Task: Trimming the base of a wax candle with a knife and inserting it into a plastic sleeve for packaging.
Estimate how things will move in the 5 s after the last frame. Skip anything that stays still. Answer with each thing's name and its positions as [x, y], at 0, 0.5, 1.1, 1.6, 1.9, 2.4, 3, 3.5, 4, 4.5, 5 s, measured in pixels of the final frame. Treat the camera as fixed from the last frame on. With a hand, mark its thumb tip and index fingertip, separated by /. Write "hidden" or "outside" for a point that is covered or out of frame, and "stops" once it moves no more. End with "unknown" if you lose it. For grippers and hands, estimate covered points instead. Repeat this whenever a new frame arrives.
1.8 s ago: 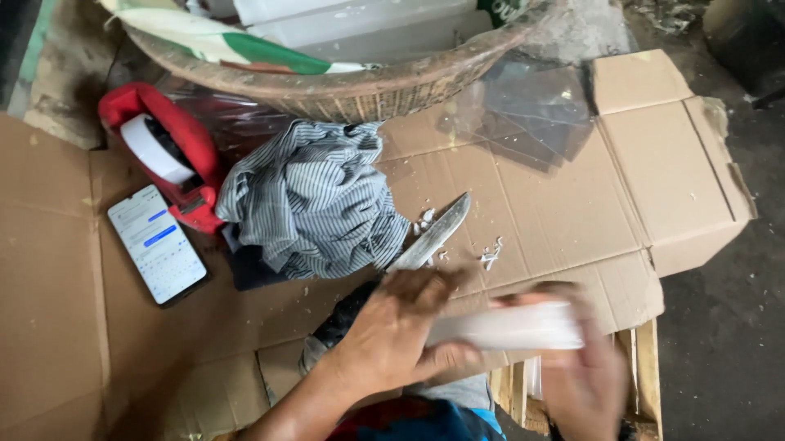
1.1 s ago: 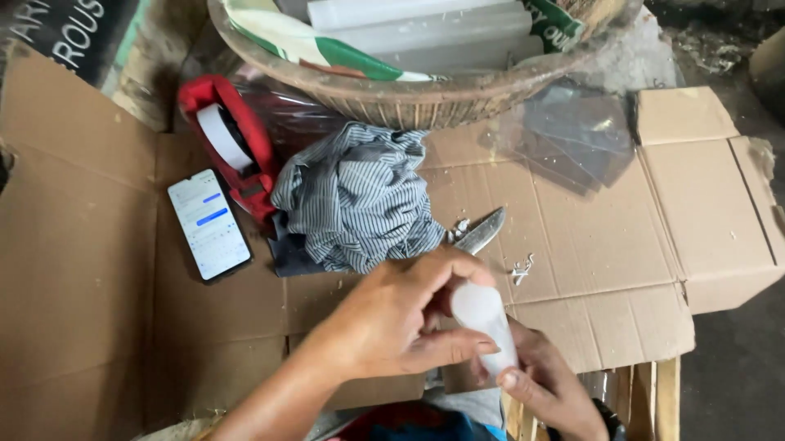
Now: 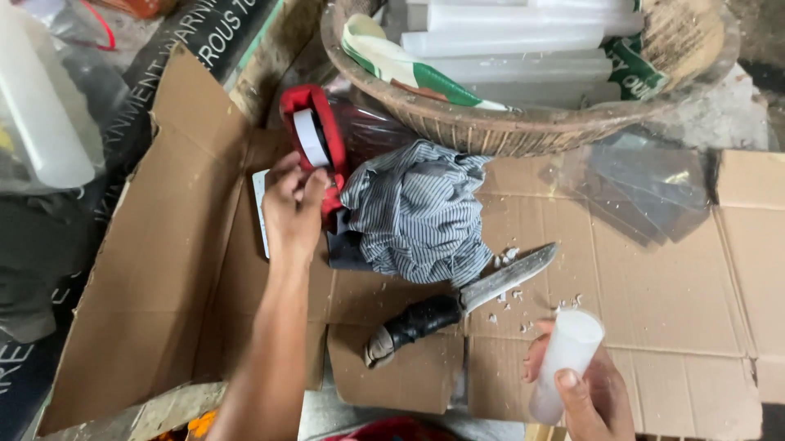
white wax candle: [564, 364] [540, 340] [540, 339] [539, 331] [548, 348] [547, 352] [557, 359] [550, 351] [556, 356] [555, 339] [554, 319]
left hand: [319, 171]/[320, 175] [311, 207]/[307, 214] [533, 316]/[545, 312] [549, 335]/[545, 307] [560, 332]/[554, 328] [559, 327]/[541, 328] [557, 419]/[577, 367] [395, 224]/[389, 197] [320, 164]/[323, 171] [331, 206]/[331, 207] [503, 301]/[516, 298]
right hand: [566, 367]/[544, 323] [548, 341]/[550, 293] [556, 353]/[536, 279] [541, 353]/[515, 307] [537, 366]/[543, 324] [534, 375]/[561, 340] [548, 379]/[554, 337] [564, 374]/[569, 335] [569, 365]/[595, 328] [580, 359]/[598, 329] [564, 330]/[581, 302]

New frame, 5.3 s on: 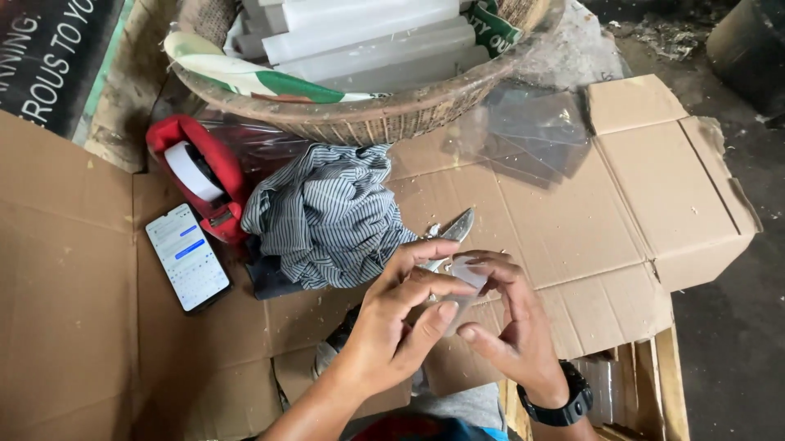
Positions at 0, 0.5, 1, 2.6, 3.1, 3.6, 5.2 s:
white wax candle: [460, 290] [462, 296] [460, 324] [544, 373] [544, 337] [582, 398] hidden
left hand: [448, 304]/[468, 290] [472, 322]/[461, 282] [456, 296]/[440, 305] [481, 417]/[496, 401] [482, 358]/[489, 319] [524, 433]/[506, 403] unknown
right hand: [463, 325]/[470, 269] [465, 318]/[476, 269] [458, 346]/[485, 305] [652, 333]/[609, 349] [620, 289]/[617, 308] [699, 374]/[663, 369] [621, 290]/[619, 286]

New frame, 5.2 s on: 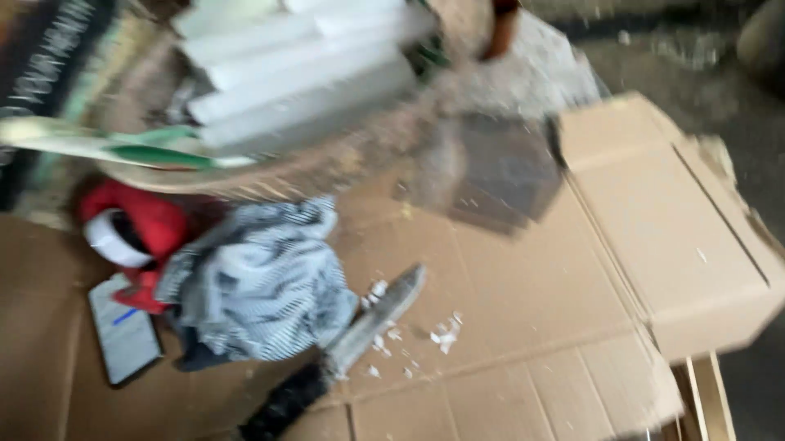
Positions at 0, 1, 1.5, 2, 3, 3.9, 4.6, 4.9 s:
white wax candle: hidden hidden [377, 220] [527, 185] [405, 387] [375, 399] [384, 377] [433, 325]
striped cloth: [260, 284] [260, 284] [260, 284] [260, 284] [297, 382] [295, 358] [304, 350] [350, 401]
right hand: [674, 406]/[671, 400] [321, 249]/[316, 256] [419, 231]/[411, 221] [538, 269]/[522, 235] [426, 409]/[436, 371] [380, 417]/[365, 393] [396, 400]/[372, 365] [445, 341]/[406, 337]

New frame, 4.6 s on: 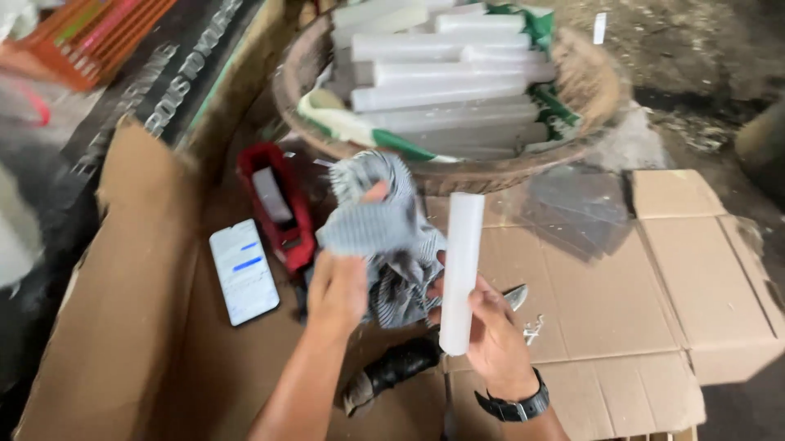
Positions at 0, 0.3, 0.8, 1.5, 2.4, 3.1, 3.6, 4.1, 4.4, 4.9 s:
white wax candle: [460, 273] [520, 238] [523, 241] [529, 269] [605, 346] [668, 410] [695, 365] [754, 416] [721, 400] [746, 326]
striped cloth: [383, 236] [417, 287] [424, 265] [409, 273] [394, 261] stops
clear plastic wrapping sheet: hidden hidden hidden hidden hidden hidden hidden [608, 195] [630, 209] [705, 246]
left hand: [370, 248]/[389, 212] [481, 395]/[499, 343] [490, 339]/[512, 267] [429, 341]/[452, 310] [564, 378]/[549, 333] [612, 414]/[592, 377] [633, 315]/[606, 329] [589, 181]/[586, 180] [633, 169]/[630, 168] [694, 282]/[658, 280]
right hand: [478, 289]/[441, 264] [533, 253]/[486, 245] [486, 290]/[476, 269] [563, 245]/[532, 235] [726, 331]/[651, 311] [761, 403]/[681, 396] [721, 350]/[673, 319] outside/[725, 359] [764, 376]/[706, 350] [746, 324]/[712, 274]

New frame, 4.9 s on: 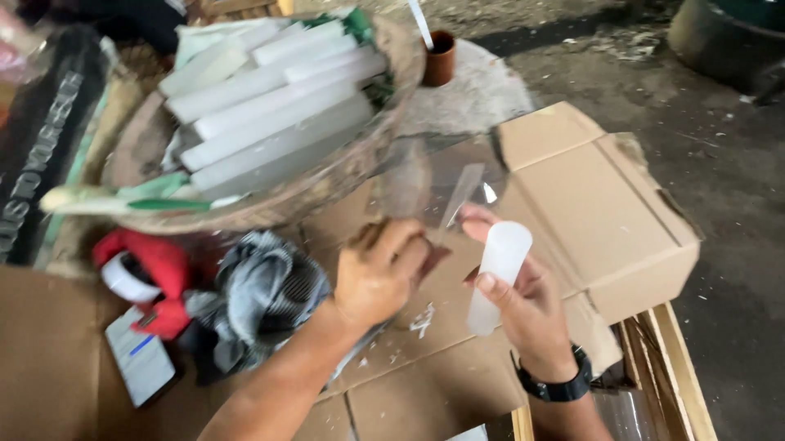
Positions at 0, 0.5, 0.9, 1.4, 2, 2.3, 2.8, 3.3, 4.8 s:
white wax candle: [498, 277] [402, 420] [351, 421] [370, 345] [337, 347] [339, 341] [330, 340] [347, 349] [272, 385]
clear plastic wrapping sheet: [451, 206] [347, 398] [314, 404] [296, 369] [320, 352] [320, 343] [312, 343] [312, 354] [266, 391]
left hand: [451, 246]/[421, 254] [327, 429]/[348, 395] [307, 434]/[304, 430] [245, 379]/[261, 405] [293, 328]/[310, 321] [293, 330]/[312, 322] [292, 331]/[309, 322] [244, 352]/[258, 327] [177, 420]/[177, 424]
right hand: [483, 278]/[471, 230] outside/[355, 420] outside/[320, 437] [378, 314]/[354, 323] [360, 329]/[340, 299] [338, 347]/[350, 293] [325, 353]/[340, 292] [347, 365]/[346, 318] [264, 405]/[266, 347]

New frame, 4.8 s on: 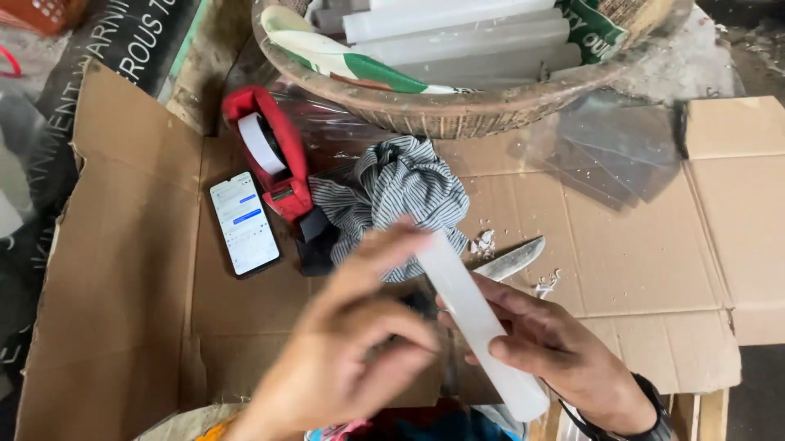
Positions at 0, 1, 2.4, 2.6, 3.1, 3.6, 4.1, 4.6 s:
white wax candle: [481, 325] [458, 337] [517, 307] [519, 308] [525, 315] [508, 306] [505, 306] [499, 299]
clear plastic wrapping sheet: [472, 328] [450, 340] [472, 281] [476, 267] [491, 308] [489, 287] [495, 290] [497, 287]
left hand: [425, 340]/[421, 343] [425, 388]/[422, 273] [417, 268]/[433, 288] [426, 266]/[433, 292] [440, 268]/[444, 294] [446, 272]/[450, 294] [454, 275]/[452, 287] [477, 309]/[463, 312]
right hand: [489, 347]/[459, 278] [466, 375]/[494, 260] [553, 305]/[516, 268] [548, 295]/[517, 267] [568, 291]/[504, 267] [531, 296]/[498, 265] [510, 305]/[487, 264] [513, 303]/[495, 279]

